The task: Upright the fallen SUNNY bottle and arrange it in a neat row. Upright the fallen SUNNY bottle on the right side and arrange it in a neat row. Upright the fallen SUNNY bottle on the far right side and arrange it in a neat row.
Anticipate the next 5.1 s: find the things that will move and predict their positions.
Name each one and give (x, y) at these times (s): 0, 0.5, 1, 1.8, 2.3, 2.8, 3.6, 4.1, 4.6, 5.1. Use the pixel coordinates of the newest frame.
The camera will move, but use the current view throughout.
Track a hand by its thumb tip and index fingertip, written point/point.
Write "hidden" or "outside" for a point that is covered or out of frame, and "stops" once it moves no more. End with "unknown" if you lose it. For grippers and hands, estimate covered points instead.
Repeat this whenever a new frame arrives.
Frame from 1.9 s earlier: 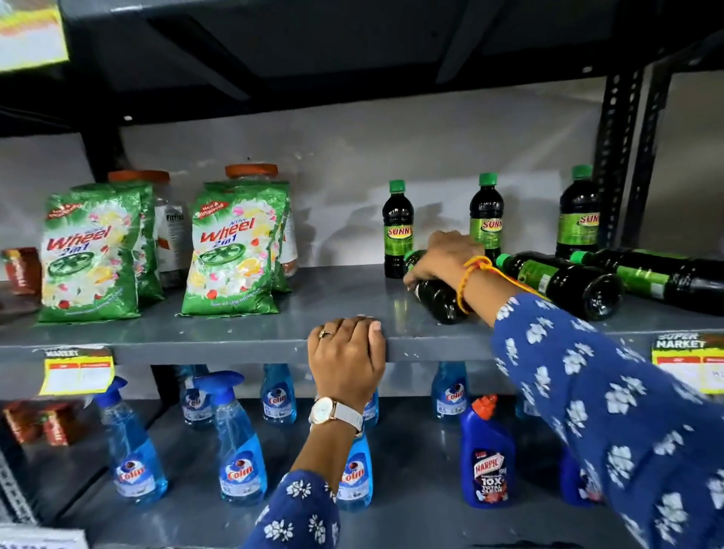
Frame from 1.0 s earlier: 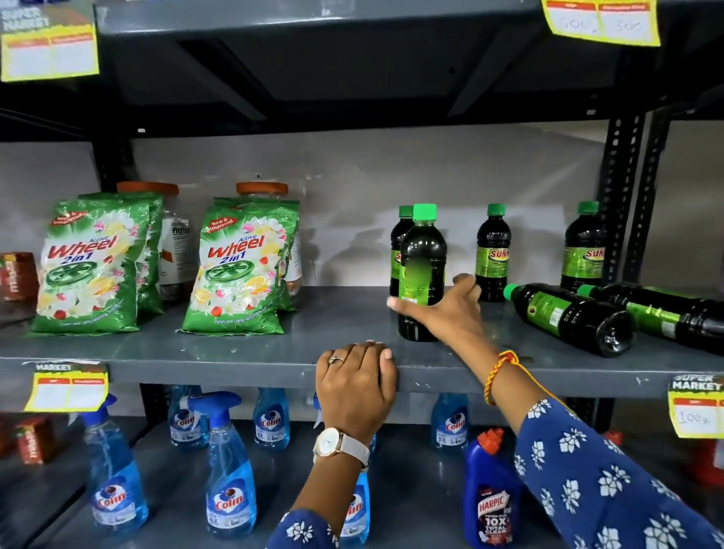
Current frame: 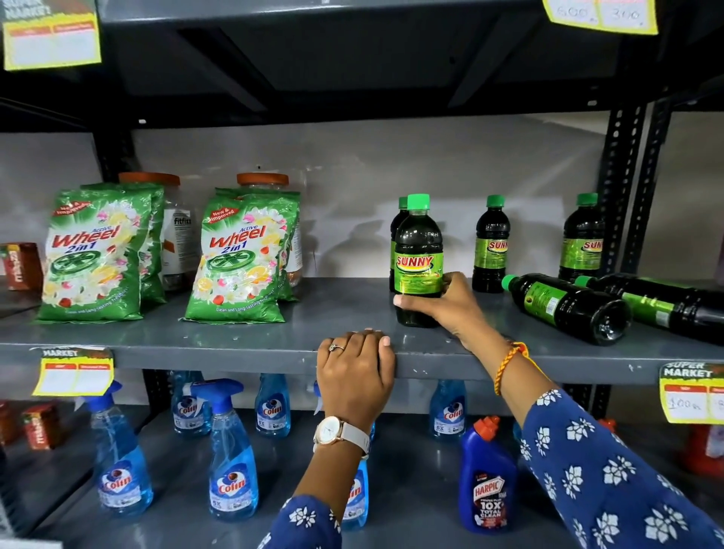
dark SUNNY bottle with green cap: (567, 307) (567, 307) (567, 307) (547, 256) (542, 262) (532, 262) (528, 262) (556, 271) (568, 273) (567, 274)
dark SUNNY bottle with green cap: (658, 306) (658, 306) (658, 306) (658, 306) (658, 306) (658, 306) (658, 306) (658, 306) (658, 306) (637, 299)
left hand: (380, 337)/(378, 343) (378, 338)/(377, 348) (368, 343)/(369, 345) (525, 345)/(507, 340) (525, 345)/(507, 337) (526, 345)/(507, 337) (523, 345)/(504, 338) (522, 344)/(506, 341) (527, 346)/(509, 341) (666, 367)/(629, 349)
right hand: (393, 301)/(419, 284) (411, 320)/(422, 298) (419, 315)/(430, 293) (526, 265)/(548, 258) (517, 275)/(545, 260) (512, 296)/(546, 280) (509, 310)/(534, 284) (540, 327)/(550, 299) (554, 337)/(557, 309) (632, 322)/(657, 284)

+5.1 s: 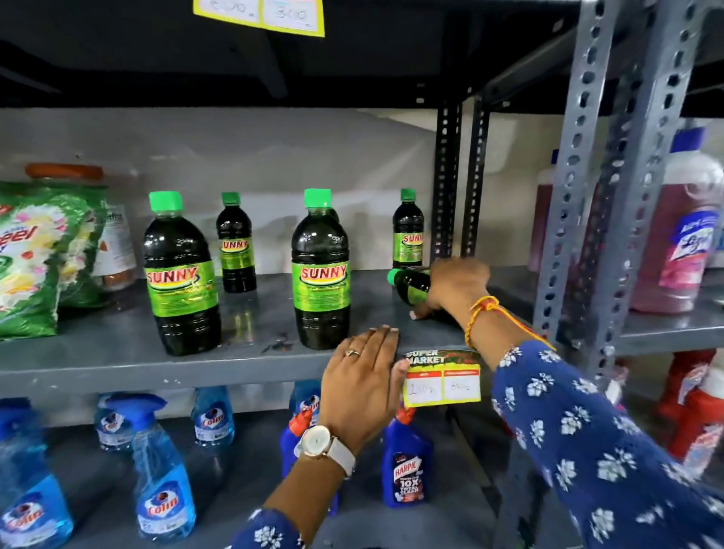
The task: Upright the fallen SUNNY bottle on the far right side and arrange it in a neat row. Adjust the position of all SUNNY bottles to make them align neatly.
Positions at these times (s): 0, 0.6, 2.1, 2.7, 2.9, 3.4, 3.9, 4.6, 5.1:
dark SUNNY bottle with green cap: (428, 290) (437, 261) (429, 258) (433, 261) (441, 266) stops
left hand: (400, 357)/(390, 340) (399, 352)/(395, 341) (400, 351)/(396, 342) (402, 351)/(394, 344) (403, 347)/(397, 349) (403, 349)/(397, 346) (232, 322)/(171, 300) (223, 321)/(163, 315) (227, 320)/(136, 300)
right hand: (410, 313)/(440, 276) (418, 272)/(439, 254) (414, 300)/(436, 266) (412, 309)/(444, 272) (418, 314)/(452, 281) (424, 315)/(474, 277) (288, 322)/(338, 295) (298, 334)/(347, 299) (288, 340)/(348, 295)

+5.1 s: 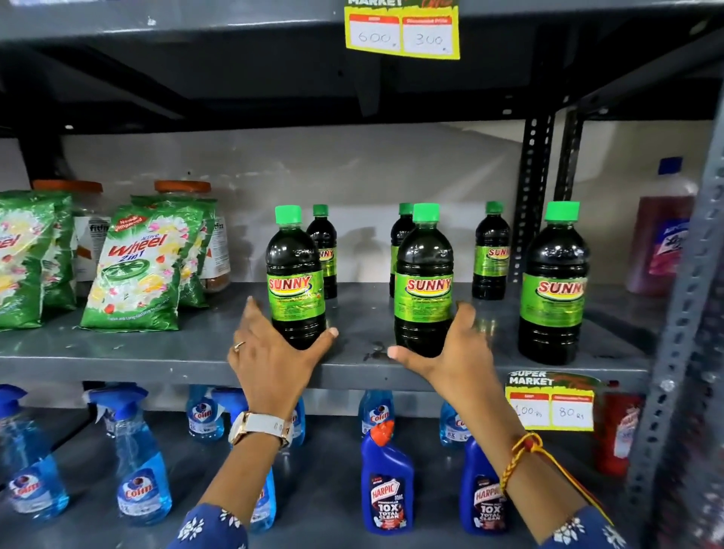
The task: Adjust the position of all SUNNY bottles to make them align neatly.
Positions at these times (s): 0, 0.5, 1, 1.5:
left hand: (332, 326)/(253, 303) (465, 314)/(387, 294) (463, 330)/(404, 314) (471, 333)/(390, 298)
right hand: (392, 350)/(448, 309) (532, 333)/(564, 303) (531, 342)/(550, 324) (531, 344)/(553, 321)

